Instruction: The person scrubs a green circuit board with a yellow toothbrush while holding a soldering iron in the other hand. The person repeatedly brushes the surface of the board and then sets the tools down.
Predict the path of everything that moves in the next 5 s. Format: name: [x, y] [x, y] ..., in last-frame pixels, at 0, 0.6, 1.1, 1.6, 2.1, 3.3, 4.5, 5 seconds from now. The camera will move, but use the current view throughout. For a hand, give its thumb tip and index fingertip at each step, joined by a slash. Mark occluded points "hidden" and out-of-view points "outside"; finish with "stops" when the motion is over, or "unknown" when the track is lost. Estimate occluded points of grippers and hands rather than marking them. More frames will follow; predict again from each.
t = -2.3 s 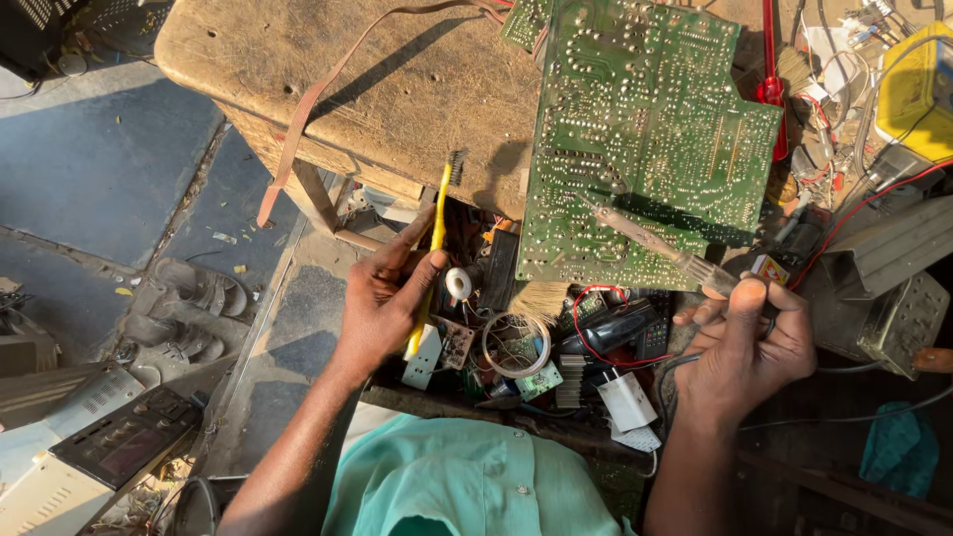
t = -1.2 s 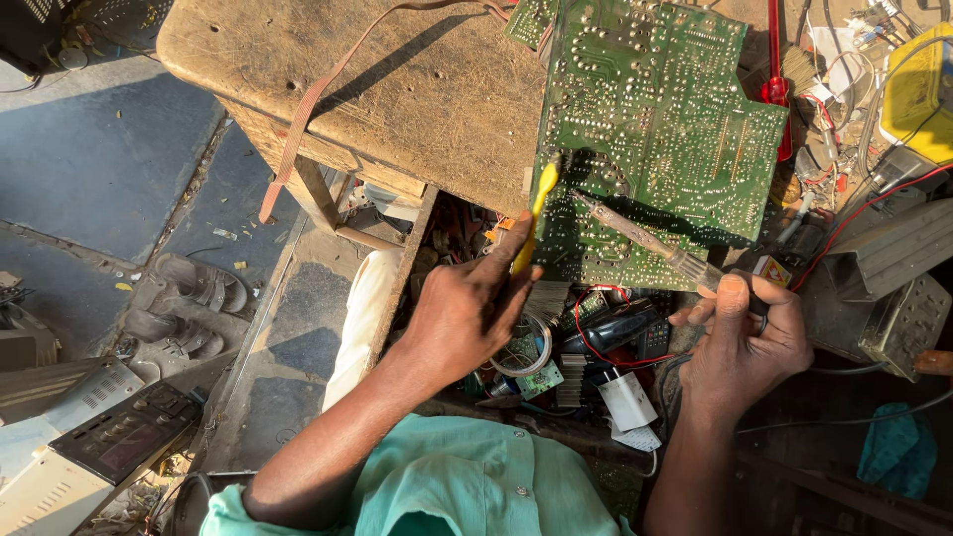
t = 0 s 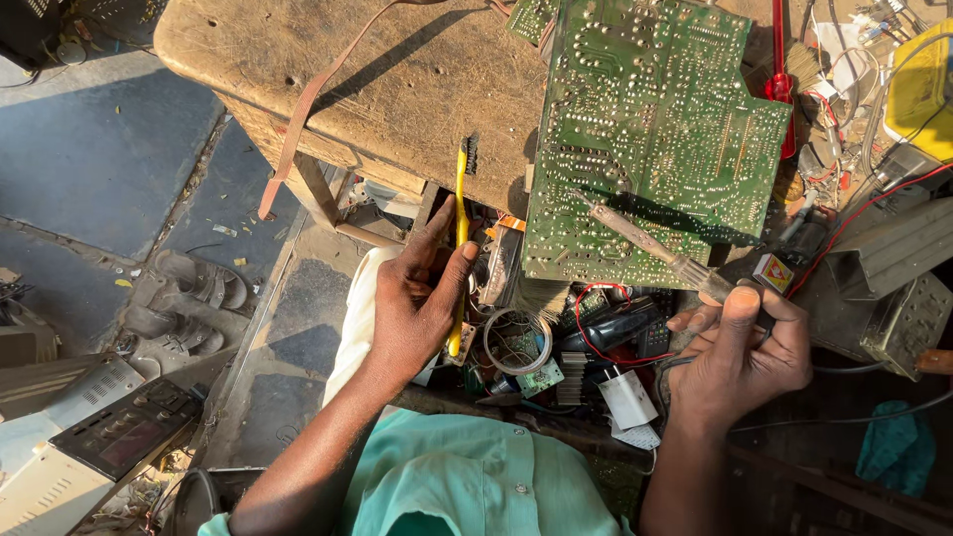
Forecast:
yellow toothbrush: [462, 246] [472, 252] [543, 249] [556, 271] [548, 294] [423, 260] [557, 259] [548, 250]
soldering iron: [689, 270] [687, 267] [689, 265] [867, 297] [756, 289] [692, 277] [684, 275] [828, 306]
left hand: [472, 252]/[452, 200] [484, 260]/[466, 204] [537, 288]/[535, 204] [559, 314]/[575, 235] [529, 292]/[533, 246] [433, 270]/[404, 221] [526, 310]/[550, 216] [544, 306]/[555, 272]
right hand: [746, 297]/[745, 300] [740, 282]/[739, 291] [738, 276]/[733, 286] [908, 366]/[867, 354] [816, 322]/[794, 327] [746, 293]/[732, 296] [725, 292]/[724, 296] [889, 374]/[858, 362]

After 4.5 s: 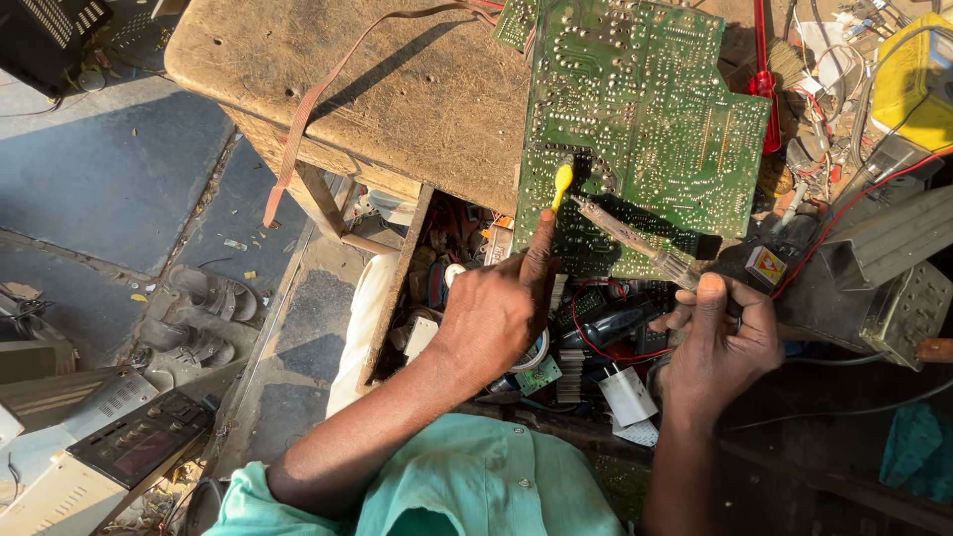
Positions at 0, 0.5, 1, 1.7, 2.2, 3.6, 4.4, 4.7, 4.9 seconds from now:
yellow toothbrush: [543, 250] [534, 241] [494, 295] [444, 280] [461, 275] [459, 287] [476, 271] [524, 251] [526, 334]
soldering iron: [670, 265] [810, 290] [692, 277] [670, 270] [665, 267] [670, 272] [666, 269] [664, 270] [761, 285]
left hand: [516, 302]/[534, 208] [531, 296]/[541, 263] [495, 319]/[508, 284] [447, 287]/[443, 245] [467, 290]/[458, 234] [462, 304]/[471, 252] [482, 286]/[479, 231] [524, 286]/[525, 212] [514, 337]/[522, 303]
right hand: [710, 280]/[709, 284] [870, 353]/[842, 344] [745, 301]/[739, 302] [721, 288]/[713, 289] [707, 278]/[702, 285] [720, 290]/[708, 296] [707, 283]/[708, 285] [712, 286]/[710, 289] [810, 326]/[791, 327]

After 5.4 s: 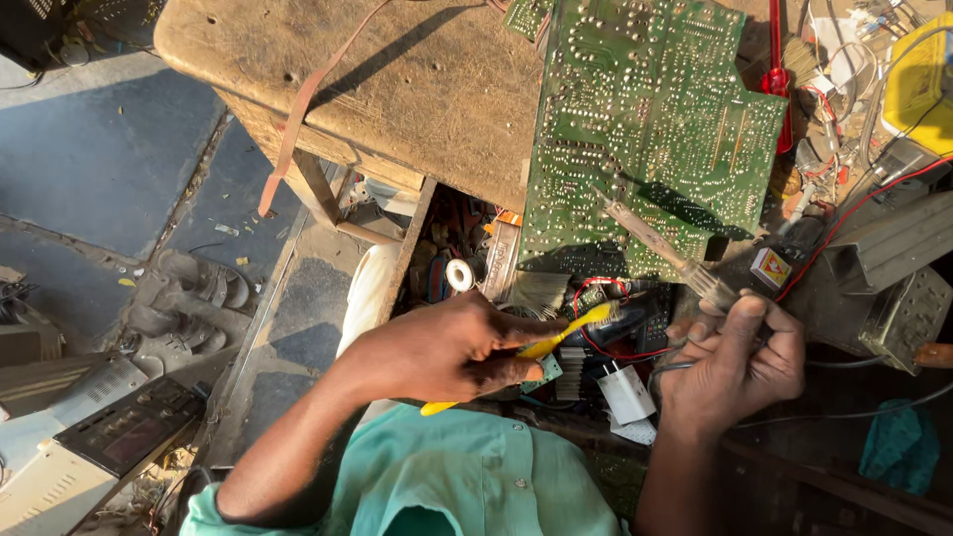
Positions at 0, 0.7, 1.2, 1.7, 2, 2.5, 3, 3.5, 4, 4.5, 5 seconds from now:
yellow toothbrush: [529, 353] [462, 287] [507, 264] [550, 267] [547, 329] [486, 308] [439, 271] [471, 271] [521, 261] [568, 263] [566, 300]
soldering iron: [700, 280] [680, 275] [681, 268] [733, 281] [775, 294] [698, 279] [690, 274] [686, 268] [688, 267] [720, 279] [800, 313]
left hand: [529, 371]/[540, 347] [474, 303]/[478, 244] [514, 285]/[512, 220] [526, 312]/[561, 226] [520, 314]/[562, 259] [490, 320]/[509, 272] [443, 277]/[441, 235] [478, 280]/[470, 231] [528, 287]/[518, 215] [539, 306]/[562, 218] [552, 319]/[577, 297]
right hand: [752, 305]/[737, 311] [727, 294]/[719, 295] [723, 280]/[725, 281] [784, 309]/[764, 311] [847, 336]/[817, 334] [754, 296]/[743, 299] [738, 291]/[728, 293] [731, 280]/[729, 285] [728, 279]/[730, 283] [771, 302]/[764, 304] [854, 362]/[832, 358]

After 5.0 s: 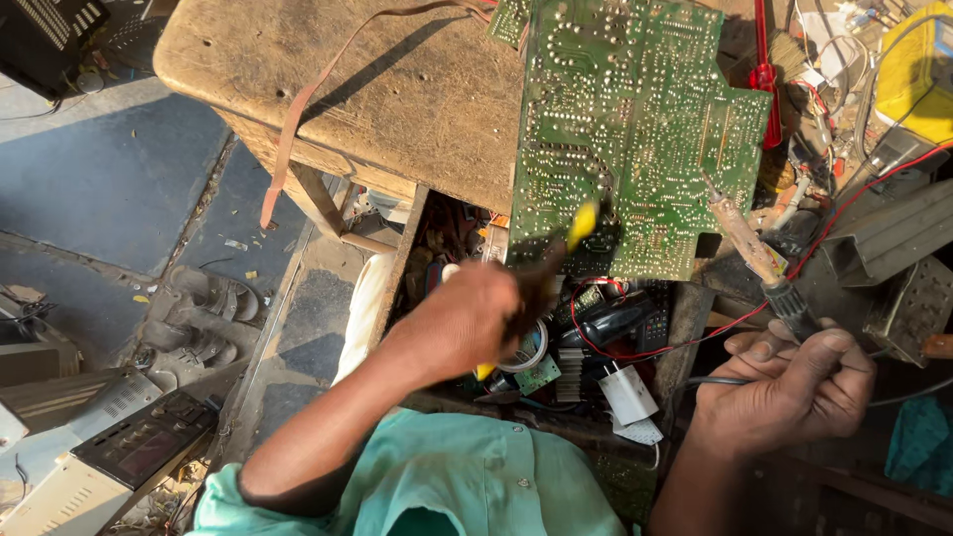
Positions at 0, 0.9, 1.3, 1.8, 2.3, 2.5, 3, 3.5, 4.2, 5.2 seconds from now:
yellow toothbrush: [536, 290] [416, 325] stops
soldering iron: [780, 293] [884, 201] [795, 296] stops
large green circuit board: [631, 137] [631, 137] [596, 110] [587, 136] [574, 139] [574, 139] [579, 141] [582, 137] [594, 137] [437, 141]
left hand: [527, 310]/[551, 287] [437, 281]/[423, 232] [473, 225]/[504, 222] [485, 215]/[506, 223] [491, 204]/[491, 190] [486, 195]/[498, 192] [494, 193]/[502, 192] [496, 199]/[501, 185] [504, 195]/[512, 192] [384, 228]/[389, 213]
right hand: [833, 341]/[812, 337] [897, 253]/[915, 260] [567, 299]/[614, 277] [577, 261]/[581, 259] [502, 282]/[524, 245] [521, 272]/[532, 244] [517, 273]/[537, 251] [528, 271]/[542, 254] [544, 262]/[555, 248] [641, 221]/[692, 200]

